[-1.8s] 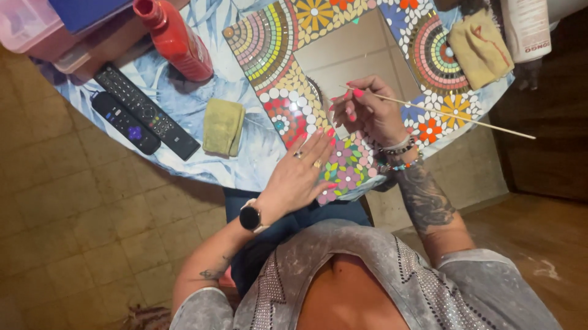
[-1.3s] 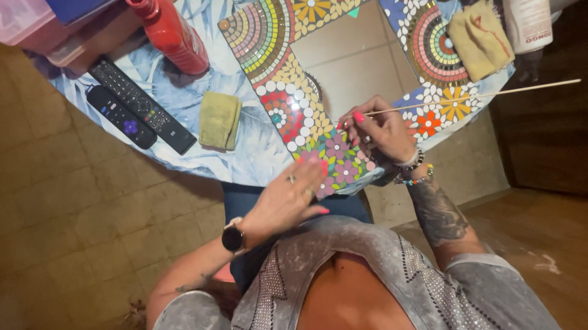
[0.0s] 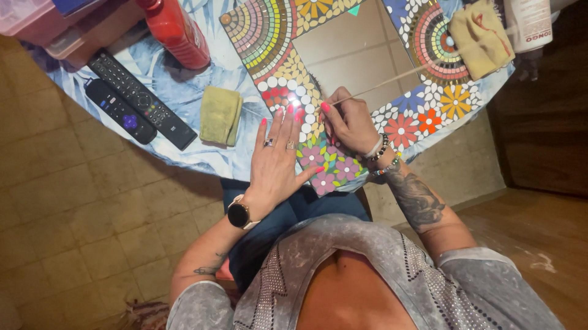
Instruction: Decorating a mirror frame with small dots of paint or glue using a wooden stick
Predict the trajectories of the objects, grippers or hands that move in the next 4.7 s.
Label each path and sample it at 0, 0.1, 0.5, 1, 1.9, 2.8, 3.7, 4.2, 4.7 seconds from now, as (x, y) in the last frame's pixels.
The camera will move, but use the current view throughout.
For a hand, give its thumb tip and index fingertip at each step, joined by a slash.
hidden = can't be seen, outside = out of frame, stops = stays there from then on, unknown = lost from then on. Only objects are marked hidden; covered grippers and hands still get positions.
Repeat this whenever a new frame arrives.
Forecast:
long thin wooden stick: (419, 69) (419, 55) (415, 55) (423, 64) (421, 52) (415, 58) (426, 76) stops
right hand: (326, 103)/(328, 111) (325, 102)/(327, 111) (326, 102)/(328, 111) (329, 102)/(327, 112) (328, 101)/(329, 108) (326, 108)/(330, 109) (326, 113)/(332, 119) (325, 116)/(331, 118) (325, 111)/(332, 114)

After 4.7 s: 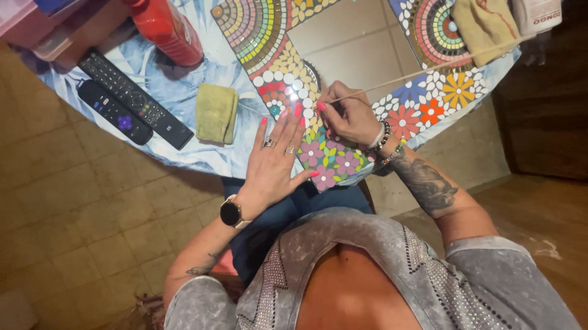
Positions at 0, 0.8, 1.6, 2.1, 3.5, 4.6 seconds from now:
long thin wooden stick: (423, 72) (433, 94) (414, 142) (417, 141) (429, 112) (436, 99)
left hand: (317, 173)/(303, 122) (331, 184)/(322, 139) (324, 173)/(310, 126) (324, 171)/(311, 124) (330, 192)/(337, 147) (331, 193)/(335, 150)
right hand: (321, 107)/(327, 110) (329, 103)/(340, 102) (325, 114)/(338, 117) (326, 111)/(340, 117) (327, 104)/(339, 107) (333, 107)/(347, 108)

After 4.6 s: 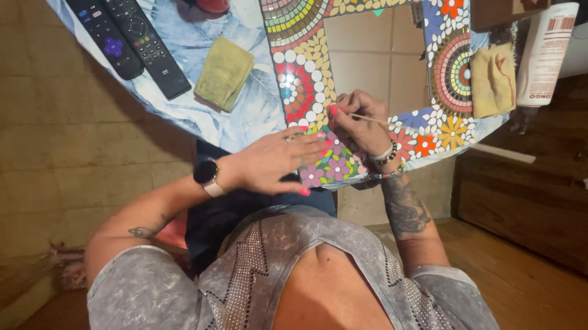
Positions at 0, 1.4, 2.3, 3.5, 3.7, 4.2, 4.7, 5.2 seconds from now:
long thin wooden stick: (432, 135) (463, 192) (451, 166) (394, 166) (398, 167) (404, 161) (423, 146) (419, 149)
left hand: (304, 195)/(322, 153) (292, 213)/(316, 198) (303, 191)/(299, 135) (307, 176)/(294, 121) (307, 177)/(294, 121) (307, 179)/(295, 122) (317, 179)/(308, 114) (309, 180)/(299, 118)
right hand: (332, 108)/(346, 115) (379, 159)/(377, 152) (361, 140)/(362, 137) (309, 124)/(310, 127) (313, 122)/(315, 125) (316, 123)/(320, 125) (344, 105)/(341, 98) (339, 109)/(335, 105)

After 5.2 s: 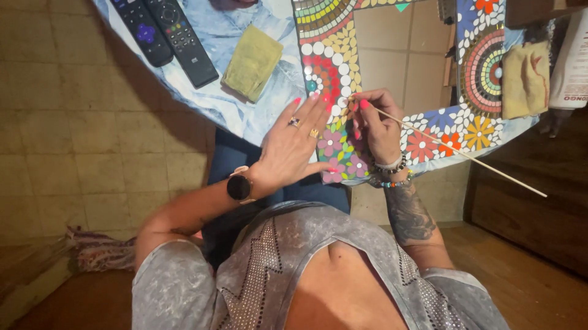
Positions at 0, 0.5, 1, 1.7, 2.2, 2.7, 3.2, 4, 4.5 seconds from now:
long thin wooden stick: (447, 146) (448, 152) (436, 127) (433, 113) (434, 111) (450, 90) (450, 82) (447, 23) (453, 22)
left hand: (332, 171)/(329, 108) (346, 146)/(326, 90) (336, 166)/(325, 112) (336, 163)/(324, 109) (336, 164)/(325, 109) (342, 149)/(330, 87) (343, 137)/(326, 78) (345, 137)/(324, 81) (346, 115)/(322, 51)
right hand: (367, 102)/(363, 98) (366, 107)/(360, 102) (337, 88)/(337, 88) (332, 90)/(328, 91) (333, 90)/(328, 90) (357, 69)/(356, 66) (344, 55)/(342, 49) (326, 46)/(325, 48) outside

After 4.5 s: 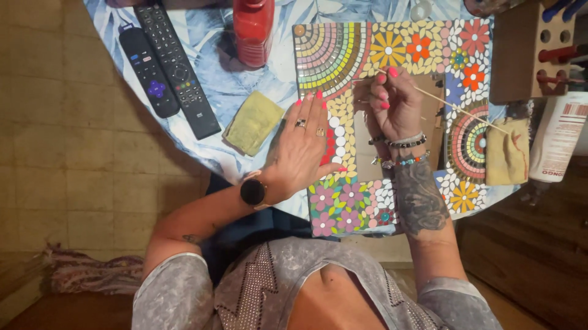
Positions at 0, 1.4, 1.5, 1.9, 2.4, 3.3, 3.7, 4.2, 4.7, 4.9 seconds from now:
long thin wooden stick: (437, 99) (438, 96) (438, 96) (440, 96) (438, 94) (428, 94) stops
folded green cloth: (253, 123) (253, 123) (253, 123) (243, 120) (230, 115) (225, 115) (225, 115) (230, 100) (238, 97) (238, 97)
left hand: (343, 167)/(324, 110) (325, 149)/(307, 126) (323, 148)/(305, 127) (304, 136)/(294, 107) (318, 131)/(294, 92) (342, 126)/(317, 81) (344, 102)/(340, 57) (356, 67)/(341, 23) (356, 64)/(309, 11) (354, 62)/(310, 14)

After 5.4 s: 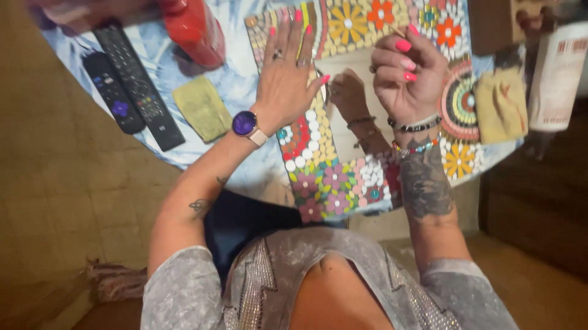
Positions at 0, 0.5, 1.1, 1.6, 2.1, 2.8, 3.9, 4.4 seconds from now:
long thin wooden stick: (401, 35) (431, 151) (463, 220) (455, 234) (471, 240) (471, 252) (460, 251) (458, 244)
left hand: (321, 77)/(308, 30) (336, 165)/(347, 133) (318, 218)/(334, 206) (296, 215)/(310, 205) (328, 215)/(333, 194) (355, 205)/(366, 189) (353, 196)/(367, 187) (352, 197)/(368, 187)
right hand: (330, 92)/(336, 86) (380, 170)/(378, 170) (384, 187)/(381, 182) (374, 199)/(371, 195) (400, 200)/(399, 195) (393, 196)/(396, 195) (374, 191)/(377, 196) (377, 190)/(378, 195)

